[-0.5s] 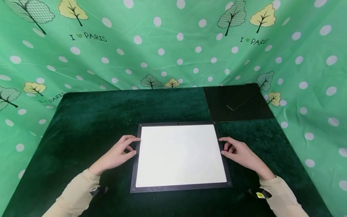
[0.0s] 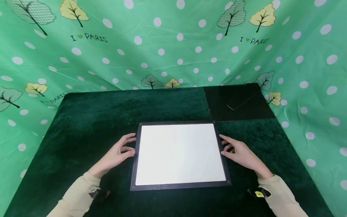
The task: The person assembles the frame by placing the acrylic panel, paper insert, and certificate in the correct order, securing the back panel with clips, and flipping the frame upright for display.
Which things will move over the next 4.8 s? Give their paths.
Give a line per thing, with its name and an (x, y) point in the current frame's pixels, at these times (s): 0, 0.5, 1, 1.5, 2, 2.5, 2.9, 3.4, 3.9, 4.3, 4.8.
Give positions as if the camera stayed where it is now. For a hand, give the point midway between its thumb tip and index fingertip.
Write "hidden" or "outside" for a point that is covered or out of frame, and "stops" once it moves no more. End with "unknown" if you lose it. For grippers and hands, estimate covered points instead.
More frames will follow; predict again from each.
white paper sheet: (179, 153) (171, 148) (169, 138) (171, 132) stops
black picture frame: (179, 154) (171, 149) (169, 139) (171, 133) stops
black back panel with stand: (239, 102) (239, 102) (239, 102) (239, 102) (239, 102) (239, 102) (237, 101) (237, 102) (241, 99) (243, 94) (253, 90)
left hand: (132, 144) (126, 141) (125, 132) (128, 129) (128, 129) (129, 127) (129, 128) (128, 128) (128, 127) (130, 125) (132, 112)
right hand: (220, 144) (211, 143) (206, 133) (208, 125) (237, 119) (261, 110) (264, 109) (267, 106) (277, 99) (283, 92) (301, 66)

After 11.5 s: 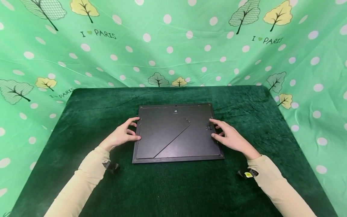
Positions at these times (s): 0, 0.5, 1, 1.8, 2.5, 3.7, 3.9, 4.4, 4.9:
left hand: (137, 128) (137, 128) (138, 119) stops

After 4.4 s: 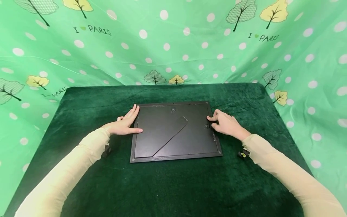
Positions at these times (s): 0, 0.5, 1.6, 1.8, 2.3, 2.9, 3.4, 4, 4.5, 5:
right hand: (209, 121) (208, 122) (201, 138) (193, 141) (187, 140) (187, 137) (184, 138) unknown

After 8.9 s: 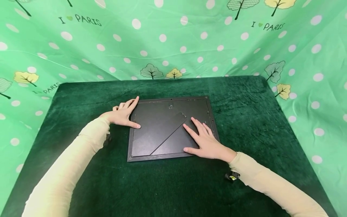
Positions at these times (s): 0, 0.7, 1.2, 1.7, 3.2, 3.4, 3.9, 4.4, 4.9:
right hand: (182, 137) (186, 108) (186, 109) (186, 110) (190, 107) (200, 103) (205, 107) (210, 106) (217, 96)

